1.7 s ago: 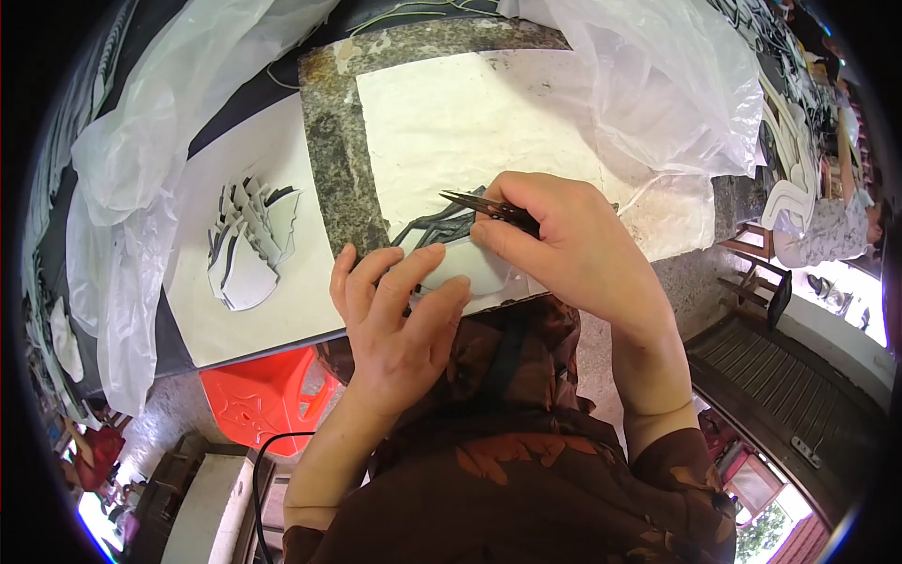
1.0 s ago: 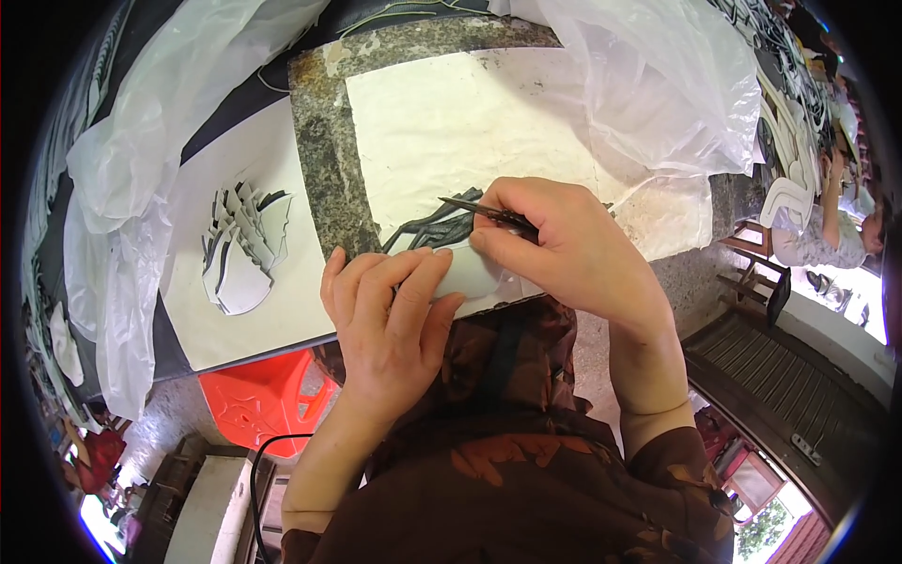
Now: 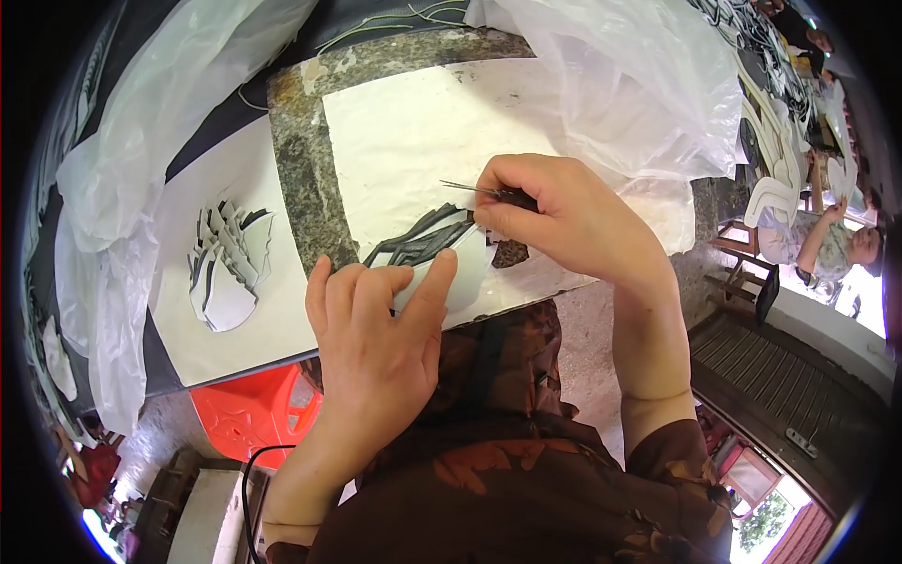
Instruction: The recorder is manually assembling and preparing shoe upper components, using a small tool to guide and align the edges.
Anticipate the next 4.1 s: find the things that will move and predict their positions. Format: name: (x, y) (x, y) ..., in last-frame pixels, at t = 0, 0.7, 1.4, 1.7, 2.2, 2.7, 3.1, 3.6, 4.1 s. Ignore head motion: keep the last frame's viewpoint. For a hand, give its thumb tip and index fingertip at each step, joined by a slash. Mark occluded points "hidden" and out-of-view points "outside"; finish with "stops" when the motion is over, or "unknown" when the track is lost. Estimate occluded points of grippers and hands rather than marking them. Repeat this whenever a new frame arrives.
black thread snips: (500, 195) (504, 198) (521, 227) (512, 240) (555, 224) (545, 216) (543, 207) (469, 245) (417, 285)
grey shoe upper piece with black trim: (454, 272) (465, 270) (448, 278) (441, 281) (445, 266) (461, 300) (449, 327) (401, 343) (371, 386)
thin white tape strip: hidden hidden hidden hidden hidden hidden (497, 249) (454, 225) (399, 269)
left hand: (425, 315)/(449, 263) (419, 306)/(458, 247) (424, 311)/(415, 251) (422, 308)/(414, 260) (431, 320)/(416, 240) (426, 284)/(418, 284) (468, 278)/(450, 268) (402, 278)/(412, 254) (367, 324)/(371, 292)
right hand: (485, 213)/(495, 204) (494, 216)/(498, 216) (489, 253)/(486, 215) (481, 264)/(485, 222) (501, 250)/(517, 229) (508, 254)/(512, 232) (507, 232)/(493, 228) (493, 263)/(465, 220) (415, 306)/(394, 277)

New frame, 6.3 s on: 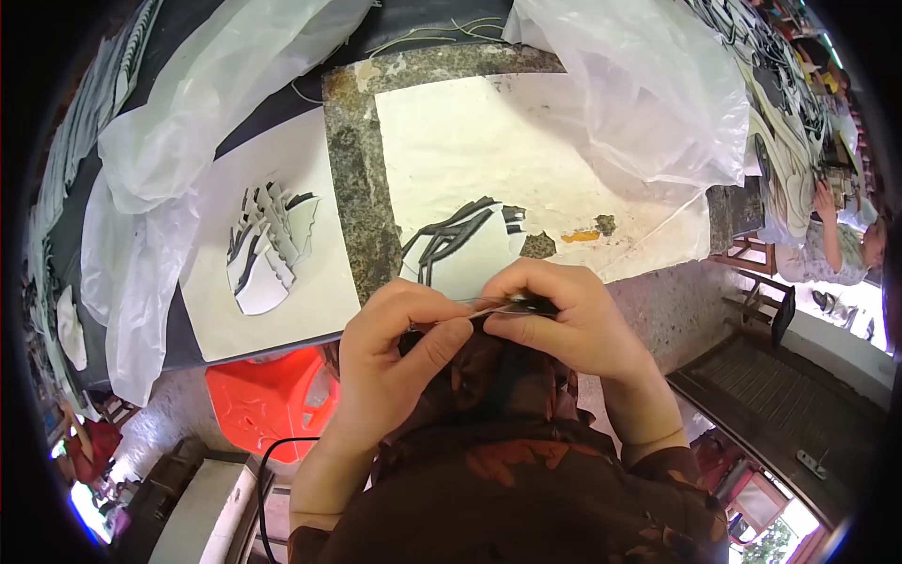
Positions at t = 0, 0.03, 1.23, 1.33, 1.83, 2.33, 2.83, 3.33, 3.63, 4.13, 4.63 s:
black thread snips: (524, 302) (527, 300) (490, 250) (488, 250) (486, 252) (502, 242) (505, 240) (511, 228) (516, 214) (517, 192) (514, 195)
grey shoe upper piece with black trim: (468, 254) (468, 254) (446, 266) (447, 267) (455, 271) (463, 270) (468, 269) (472, 266) (476, 261) (484, 260) (485, 262)
left hand: (458, 321)/(454, 314) (459, 324)/(456, 315) (438, 307)/(448, 281) (438, 306)/(448, 281) (441, 305)/(445, 282) (441, 297)/(446, 279) (439, 299)/(449, 266) (441, 300)/(453, 265) (446, 307)/(465, 258) (446, 299)/(480, 244) (451, 304)/(478, 243)
right hand: (491, 325)/(484, 300) (493, 323)/(488, 300) (471, 261)/(482, 247) (470, 262)/(483, 246) (471, 261)/(481, 246) (504, 252)/(504, 237) (510, 252)/(511, 238) (515, 240)/(515, 223) (514, 226)/(516, 211) (509, 206)/(520, 205) (510, 208)/(520, 209)

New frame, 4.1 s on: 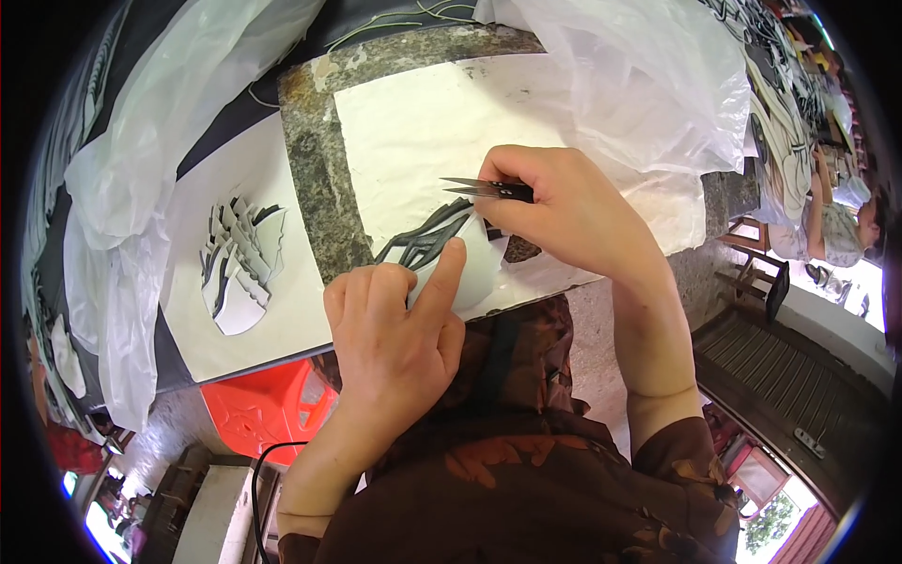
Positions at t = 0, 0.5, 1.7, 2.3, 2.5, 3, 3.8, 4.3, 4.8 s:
black thread snips: (496, 189) (493, 191) (538, 211) (531, 196) (537, 205) (514, 226) (500, 215) (504, 216) (493, 195)
grey shoe upper piece with black trim: (462, 268) (465, 268) (470, 282) (473, 297) (476, 304) (447, 293) (477, 286) (489, 281) (486, 278)
left hand: (425, 309)/(457, 250) (432, 313)/(456, 248) (431, 283)/(429, 255) (452, 294)/(441, 290) (466, 284)/(454, 279) (429, 230)/(434, 244) (477, 227)/(479, 231) (486, 221)/(493, 218) (484, 219)/(489, 218)
right hand: (488, 206)/(500, 202) (489, 206)/(501, 206) (502, 241)/(506, 225) (494, 243)/(500, 221) (499, 251)/(500, 230) (546, 222)/(512, 201) (512, 214)/(498, 201) (526, 227)/(499, 218) (515, 200)/(504, 223)

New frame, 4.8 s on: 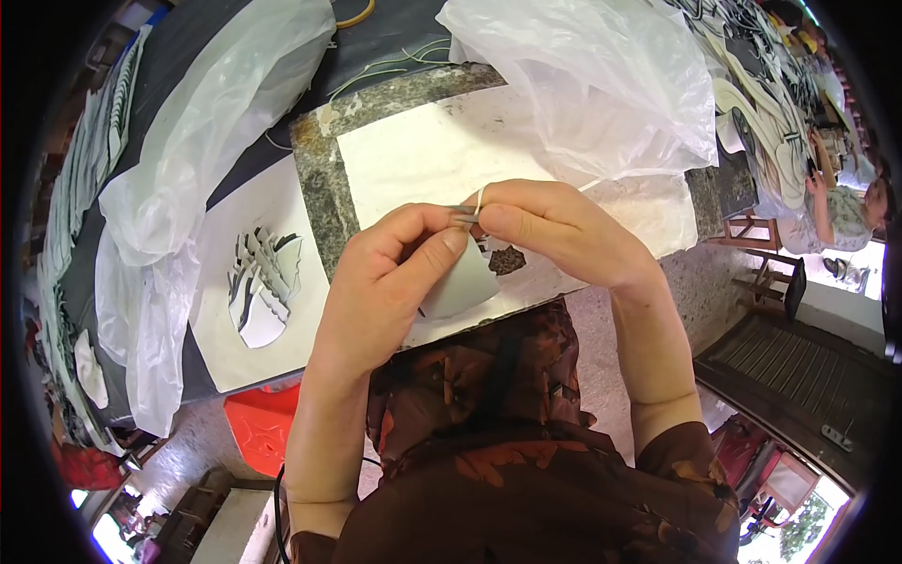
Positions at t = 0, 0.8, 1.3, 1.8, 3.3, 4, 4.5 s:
black thread snips: (467, 214) (508, 197) (506, 186) (509, 252) (499, 313) (463, 303) (451, 301)
grey shoe upper piece with black trim: (459, 282) (447, 283) (427, 300) (259, 319) stops
thin white tape strip: (479, 200) (487, 133) (487, 133) hidden hidden hidden hidden
thin white tape strip: hidden hidden hidden hidden (456, 325) (432, 321) (432, 322)
left hand: (459, 234)/(467, 235) (438, 236)/(456, 234) (415, 262)/(430, 266) (226, 271)/(215, 250) (438, 342)/(437, 323) (410, 333)/(408, 334) (409, 336)/(407, 330)
right hand: (483, 216)/(481, 238) (477, 222)/(458, 204) (462, 208)/(465, 207) (490, 252)/(480, 239) (470, 329)/(464, 314) (465, 309)/(453, 295) (442, 327)/(437, 310)

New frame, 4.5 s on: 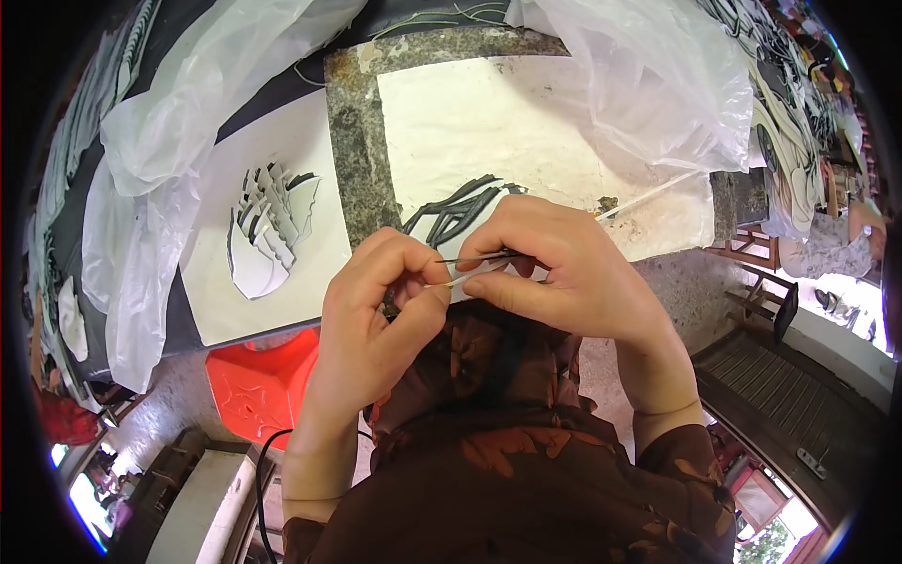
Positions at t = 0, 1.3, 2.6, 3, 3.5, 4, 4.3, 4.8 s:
black thread snips: (490, 257) (478, 220) (494, 209) (495, 199) (505, 192) (492, 186) (503, 174) (505, 165)
grey shoe upper piece with black trim: (458, 226) (447, 251) (465, 250) (471, 248) (479, 240) (485, 238) (490, 235) (493, 235)
left hand: (436, 291)/(435, 284) (438, 293)/(454, 265) (446, 282)/(450, 266) (447, 278)/(454, 244) (455, 269)/(458, 240) (454, 276)/(468, 233) (459, 274)/(481, 228) (455, 270)/(484, 215)
right hand: (477, 284)/(474, 264) (464, 233)/(477, 229) (485, 225)/(493, 215) (484, 215)/(495, 203) (493, 210)/(506, 196) (495, 199)/(505, 189) (504, 188)/(505, 179) (507, 179)/(512, 177)

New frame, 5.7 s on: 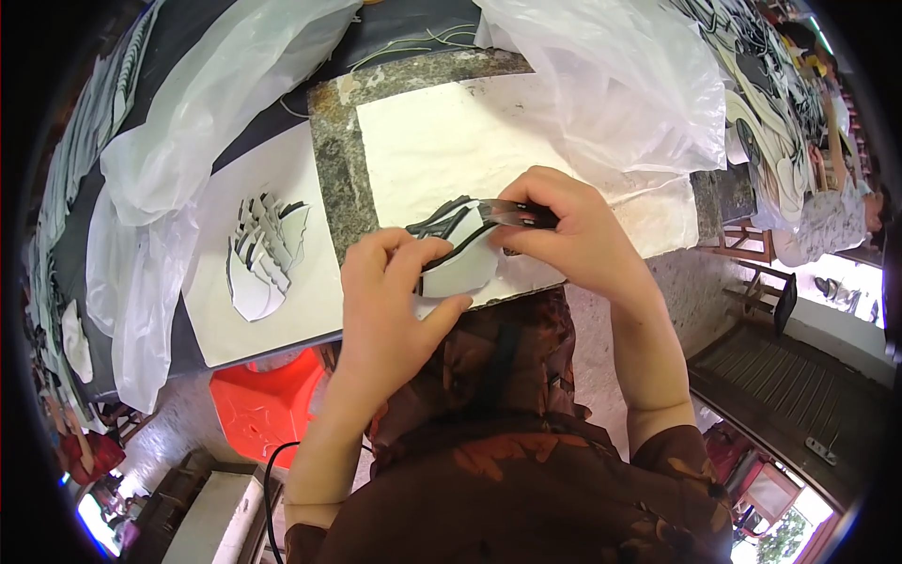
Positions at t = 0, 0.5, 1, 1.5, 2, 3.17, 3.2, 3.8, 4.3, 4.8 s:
black thread snips: (519, 214) (541, 213) (543, 204) (535, 199) (523, 243) (453, 243) (453, 242) (455, 236) (498, 206) (479, 255)
grey shoe upper piece with black trim: (459, 262) (462, 258) (466, 274) (464, 276) (432, 294) (440, 308) (441, 307) (445, 301) (430, 252) (447, 180)
thin white tape strip: hidden hidden hidden hidden (472, 232) (462, 217) (462, 217) (465, 215) hidden hidden
left hand: (451, 296)/(432, 244) (448, 276)/(438, 248) (385, 287)/(430, 247) (437, 227)/(463, 246) (453, 249)/(451, 254) (436, 253)/(444, 230) (437, 253)/(444, 229) (444, 250)/(452, 230) (397, 197)/(398, 178) (396, 143)/(375, 138)
right hand: (500, 240)/(506, 215) (506, 242)/(508, 229) (514, 239)/(515, 222) (508, 236)/(510, 224) (527, 237)/(502, 221) (470, 248)/(467, 230) (471, 247)/(471, 231) (470, 231)/(481, 249) (506, 210)/(484, 230) (480, 263)/(477, 276)

